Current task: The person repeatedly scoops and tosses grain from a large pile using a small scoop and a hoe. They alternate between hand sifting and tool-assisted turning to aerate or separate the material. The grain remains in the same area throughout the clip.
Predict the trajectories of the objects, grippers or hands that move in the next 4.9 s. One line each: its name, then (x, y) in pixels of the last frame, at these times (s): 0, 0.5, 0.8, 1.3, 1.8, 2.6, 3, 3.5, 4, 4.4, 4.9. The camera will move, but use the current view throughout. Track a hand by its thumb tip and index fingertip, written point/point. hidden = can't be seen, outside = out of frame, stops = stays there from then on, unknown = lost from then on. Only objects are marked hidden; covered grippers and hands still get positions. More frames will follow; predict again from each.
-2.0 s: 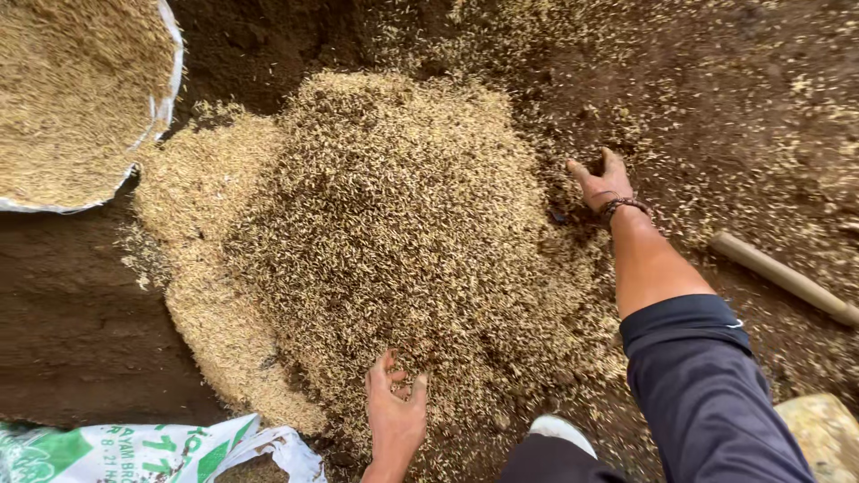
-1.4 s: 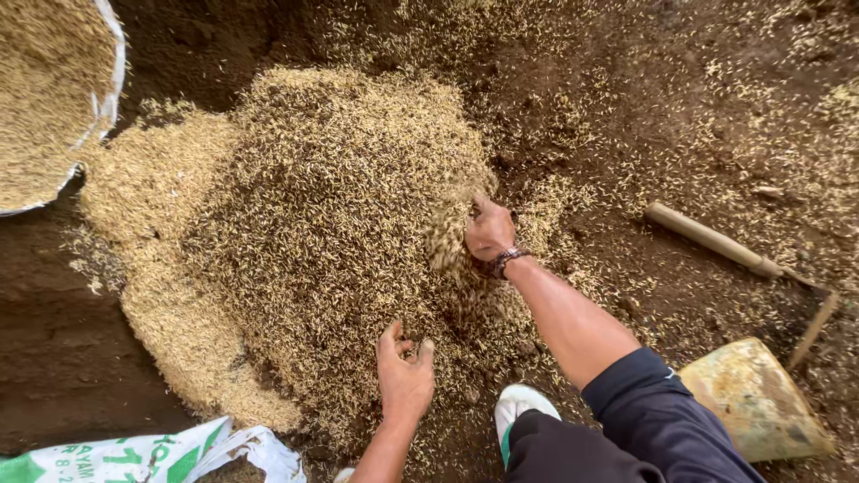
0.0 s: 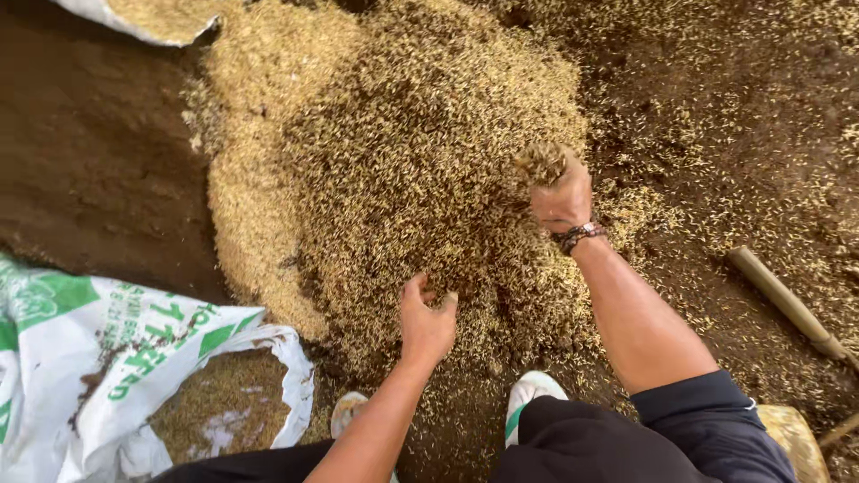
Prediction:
left hand: (453, 294)/(423, 275) (394, 278)/(335, 304) (403, 278)/(360, 307) (396, 234)/(390, 255) (364, 256)/(349, 279) (393, 208)/(388, 232) (419, 166)/(384, 151) (446, 251)/(397, 234) (481, 258)/(484, 267) (483, 260)/(482, 265) (459, 246)/(454, 275)
right hand: (527, 164)/(540, 150) (589, 267)/(622, 243) (560, 254)/(571, 259) (529, 208)/(531, 210) (544, 246)/(583, 204) (471, 239)/(518, 175) (630, 196)/(666, 180) (554, 255)/(570, 239) (490, 271)/(490, 242) (496, 280)/(488, 256) (550, 274)/(527, 241)

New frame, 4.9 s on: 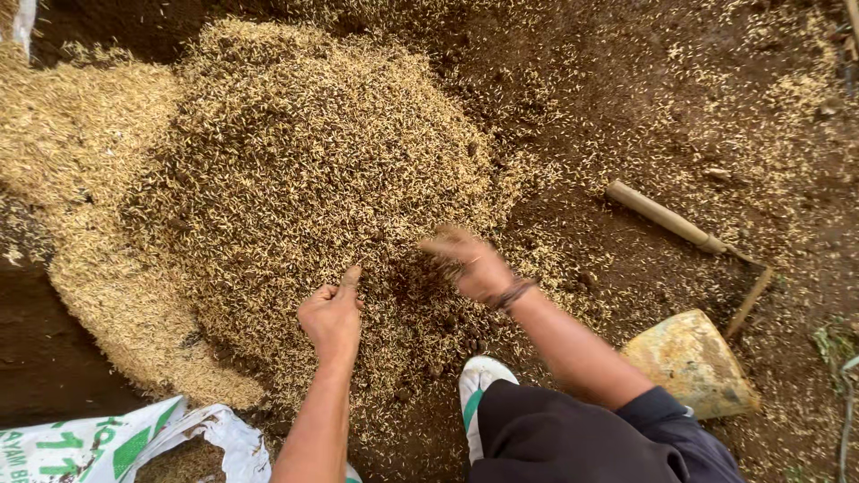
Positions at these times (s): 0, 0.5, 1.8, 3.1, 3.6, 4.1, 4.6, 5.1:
small wooden-handled hoe: (698, 237) (698, 237) (698, 237) (698, 237) (698, 237) (698, 237) (698, 237) (733, 263)
left hand: (352, 273)/(356, 304) (418, 317)/(399, 294) (432, 318)/(433, 311) (367, 331)/(343, 343) (348, 312)/(344, 308) (374, 304)/(360, 300) (363, 320)/(344, 316) (368, 322)/(351, 321)
right hand: (455, 269)/(423, 245) (591, 225)/(639, 195) (476, 282)/(482, 257) (391, 268)/(367, 236) (573, 277)/(597, 252) (715, 342)/(788, 338) (653, 235)/(694, 202) (680, 245)/(685, 238)

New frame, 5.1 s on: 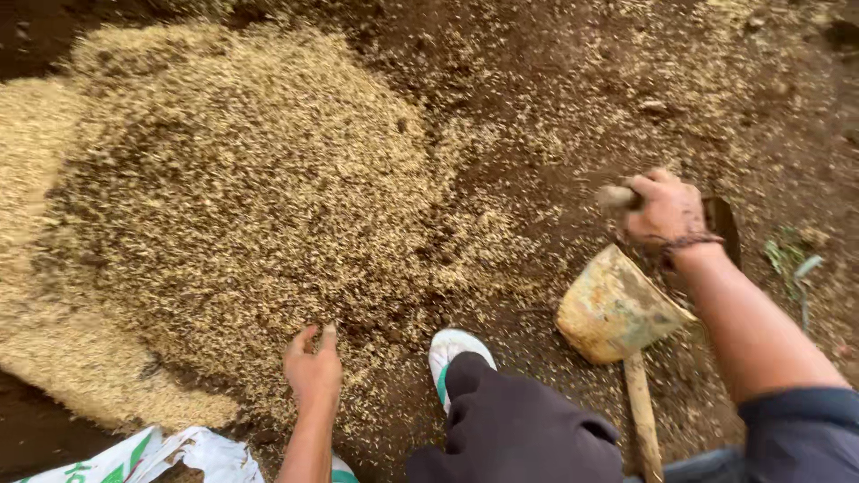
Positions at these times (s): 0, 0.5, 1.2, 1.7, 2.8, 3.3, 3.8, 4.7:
yellow plastic scoop: (617, 306) (617, 306) (449, 230) (506, 257) (323, 203) (360, 217) (442, 263) (538, 199)
small wooden-handled hoe: (664, 208) (678, 324) stops
left hand: (330, 329)/(314, 330) (347, 319)/(335, 317) (430, 306)/(398, 263) (434, 331)/(427, 292) (273, 266)/(277, 295) (274, 312)/(256, 345) (288, 286)/(272, 322) (277, 313)/(268, 313)
right hand: (620, 197)/(625, 190) (699, 384)/(689, 364) (483, 270)/(477, 257) (539, 264)/(543, 264) (356, 243)/(352, 145) (388, 224)/(376, 179) (444, 261)/(443, 233) (573, 199)/(558, 182)

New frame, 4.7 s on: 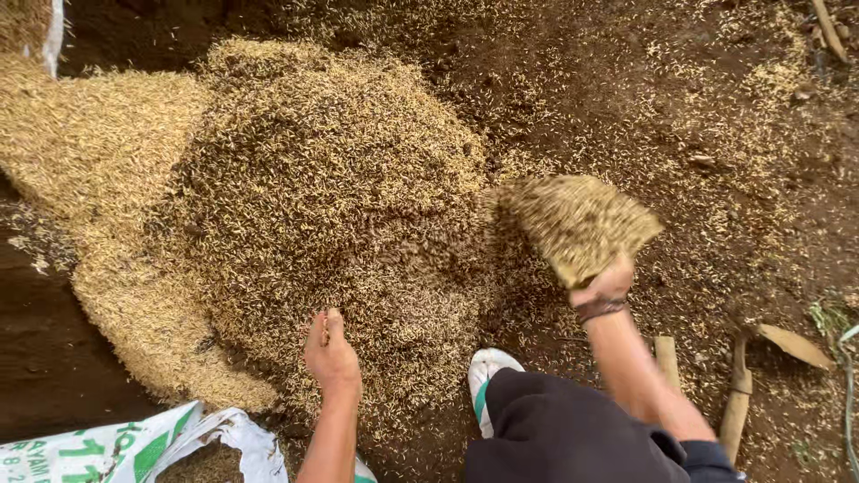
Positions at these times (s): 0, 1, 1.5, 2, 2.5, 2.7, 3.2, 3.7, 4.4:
yellow plastic scoop: (591, 235) (486, 250) (462, 295) (517, 251) (578, 105) (414, 181) (390, 283) (395, 279) (420, 255)
left hand: (333, 310)/(320, 309) (353, 325)/(329, 349) (356, 286)/(328, 317) (340, 276)/(334, 269) (380, 345)/(340, 379) (370, 332)/(352, 358) (343, 313)/(329, 324) (333, 310)/(301, 334) (339, 288)/(346, 309)
right hand: (629, 237)/(612, 221) (487, 244)/(501, 210) (466, 300)/(470, 270) (531, 243)/(524, 232) (572, 119)/(612, 83) (434, 191)/(429, 148) (423, 291)/(382, 265) (422, 292)/(403, 262) (436, 280)/(433, 213)

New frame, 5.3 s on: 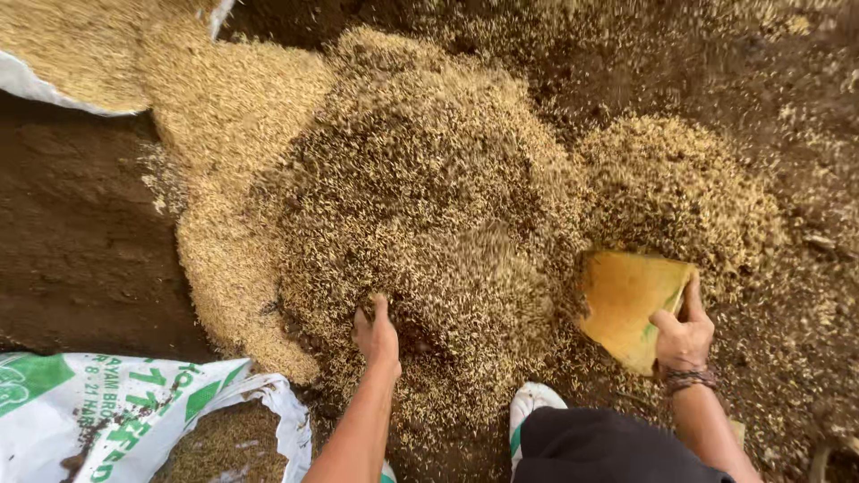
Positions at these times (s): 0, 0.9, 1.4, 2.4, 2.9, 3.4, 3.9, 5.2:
yellow plastic scoop: (634, 303) (552, 285) (798, 153) (506, 174) (521, 242) (565, 280) (572, 307) (579, 295)
left hand: (380, 295)/(354, 310) (413, 265)/(406, 252) (407, 325)/(377, 332) (378, 302)/(372, 325) (387, 302)/(370, 314) (380, 303)/(349, 322) (450, 277)/(425, 271) (459, 302)/(458, 293)
right hand: (659, 310)/(696, 264) (573, 282)/(550, 273) (765, 174)/outside (502, 201)/(544, 134) (538, 251)/(543, 211) (600, 264)/(612, 234) (593, 302)/(602, 271) (534, 291)/(534, 273)

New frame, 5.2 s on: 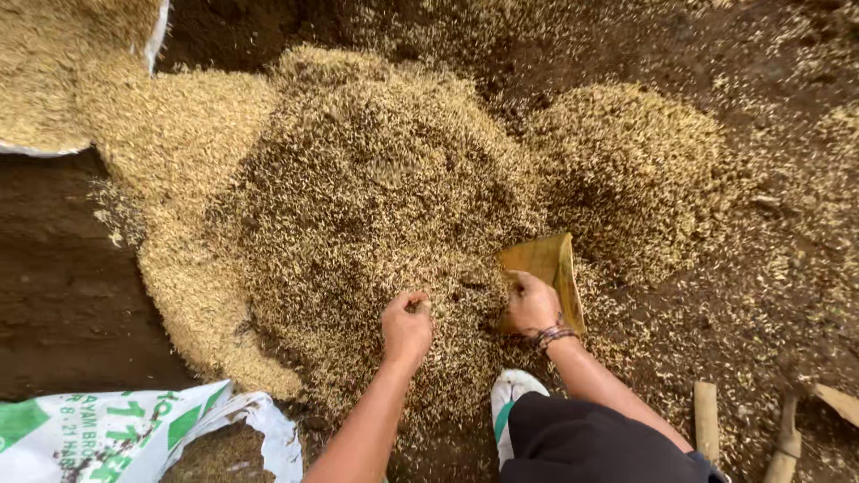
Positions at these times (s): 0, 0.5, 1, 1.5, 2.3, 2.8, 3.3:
yellow plastic scoop: (545, 279) (545, 279) (545, 279) (545, 279) (540, 281) (548, 311) (494, 307)
left hand: (430, 302)/(429, 293) (452, 298)/(445, 297) (451, 298)/(451, 307) (427, 297)/(412, 288) (395, 310)/(362, 316) (383, 299)/(346, 321) (437, 262)/(401, 257)
right hand: (504, 282)/(503, 265) (463, 307)/(456, 303) (458, 312)/(465, 308) (769, 139)/(742, 140) (550, 288)/(564, 277) (576, 312)/(578, 296) (510, 318)/(511, 305)

